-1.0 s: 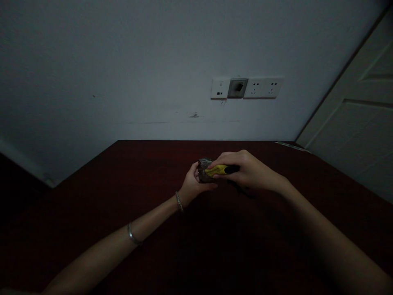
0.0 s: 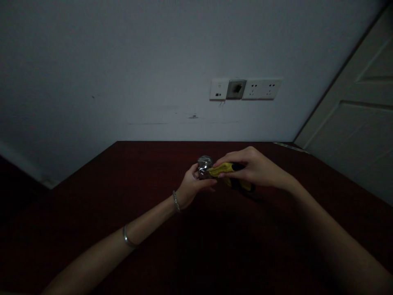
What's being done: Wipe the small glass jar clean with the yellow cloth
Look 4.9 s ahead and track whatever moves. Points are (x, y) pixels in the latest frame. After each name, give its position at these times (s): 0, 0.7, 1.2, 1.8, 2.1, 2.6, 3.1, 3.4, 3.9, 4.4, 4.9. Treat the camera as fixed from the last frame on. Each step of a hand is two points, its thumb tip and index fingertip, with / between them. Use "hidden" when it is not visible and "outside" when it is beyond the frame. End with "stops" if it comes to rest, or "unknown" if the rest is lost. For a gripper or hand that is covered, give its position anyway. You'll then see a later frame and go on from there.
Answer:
small glass jar: (205, 168) (207, 170) (210, 173) (208, 169) (213, 178) (208, 170) (214, 176) (211, 175) (209, 170) stops
yellow and black cloth: (232, 175) (232, 171) (234, 166) (224, 175) (220, 169) (219, 180) (223, 164) (224, 171) (233, 162) (230, 168) (237, 172)
left hand: (219, 183)/(210, 167) (220, 187)/(211, 167) (222, 189)/(213, 168) (221, 188)/(210, 166) (226, 193)/(214, 167) (222, 188)/(210, 165) (227, 192)/(214, 167) (226, 190)/(212, 167) (222, 184)/(212, 167) stops
right hand: (220, 177)/(212, 169) (219, 174)/(213, 166) (222, 167)/(215, 162) (223, 175)/(211, 180) (222, 170)/(210, 169) (219, 181)/(210, 185) (223, 166)/(213, 161) (224, 173)/(213, 173) (224, 167)/(216, 162) (223, 174)/(214, 167) (222, 172)/(216, 164)

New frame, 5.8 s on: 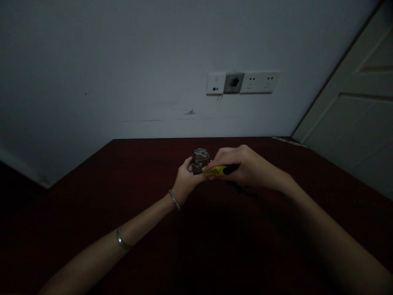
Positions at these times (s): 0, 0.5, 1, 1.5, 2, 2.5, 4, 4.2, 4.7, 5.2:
small glass jar: (201, 161) (201, 162) (201, 161) (200, 163) (204, 163) (203, 163) (208, 158) (212, 156) (206, 159) (204, 164)
yellow and black cloth: (221, 170) (219, 162) (217, 172) (213, 170) (227, 155) (229, 160) (219, 151) (222, 149) (218, 152) (224, 161)
left hand: (214, 175)/(202, 159) (216, 176)/(205, 159) (214, 179)/(203, 161) (213, 180)/(204, 164) (216, 178)/(205, 163) (215, 176)/(205, 162) (216, 171)/(215, 170) (214, 181)/(211, 162) (216, 180)/(206, 147) (214, 185)/(203, 154)
right hand: (214, 176)/(205, 173) (213, 164)/(203, 157) (212, 173)/(202, 173) (213, 172)/(198, 169) (217, 159)/(210, 153) (215, 157)/(211, 151) (209, 176)/(209, 133) (209, 168)/(216, 129) (202, 167)/(210, 135) (213, 173)/(207, 140)

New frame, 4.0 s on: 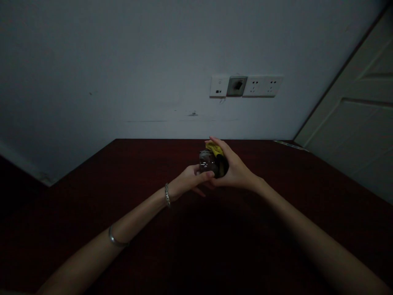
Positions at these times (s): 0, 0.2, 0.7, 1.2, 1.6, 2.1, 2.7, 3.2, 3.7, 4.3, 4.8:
small glass jar: (208, 162) (212, 160) (206, 162) (204, 168) (203, 172) (206, 176) (206, 175) (203, 172) (205, 176) stops
yellow and black cloth: (219, 156) (222, 153) (218, 156) (224, 165) (238, 163) (235, 166) (229, 163) (228, 171) (230, 166) (234, 170) (229, 169)
left hand: (216, 175)/(214, 174) (214, 185)/(211, 166) (215, 184)/(206, 150) (213, 189)/(204, 157) (212, 193)/(202, 159) (215, 200)/(204, 162) (217, 198)/(205, 160) (215, 192)/(202, 158) (216, 198)/(204, 161) stops
right hand: (208, 180)/(210, 137) (208, 171)/(216, 133) (202, 171)/(210, 138) (213, 176)/(208, 144) (230, 167)/(219, 137) (233, 172)/(214, 155) (229, 171)/(209, 157) (228, 178)/(203, 167) (229, 173)/(211, 164) (234, 176)/(214, 169) (229, 175)/(207, 168)

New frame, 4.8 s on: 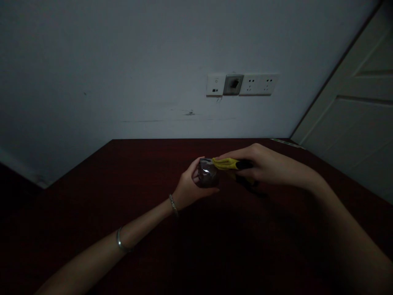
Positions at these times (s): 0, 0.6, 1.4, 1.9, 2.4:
yellow and black cloth: (234, 166) (234, 163) (231, 161) (230, 169) (225, 160)
right hand: (234, 172)/(211, 166) (235, 169)/(216, 163) (234, 169)/(213, 163) (235, 174)/(210, 171) (233, 165)/(214, 155)

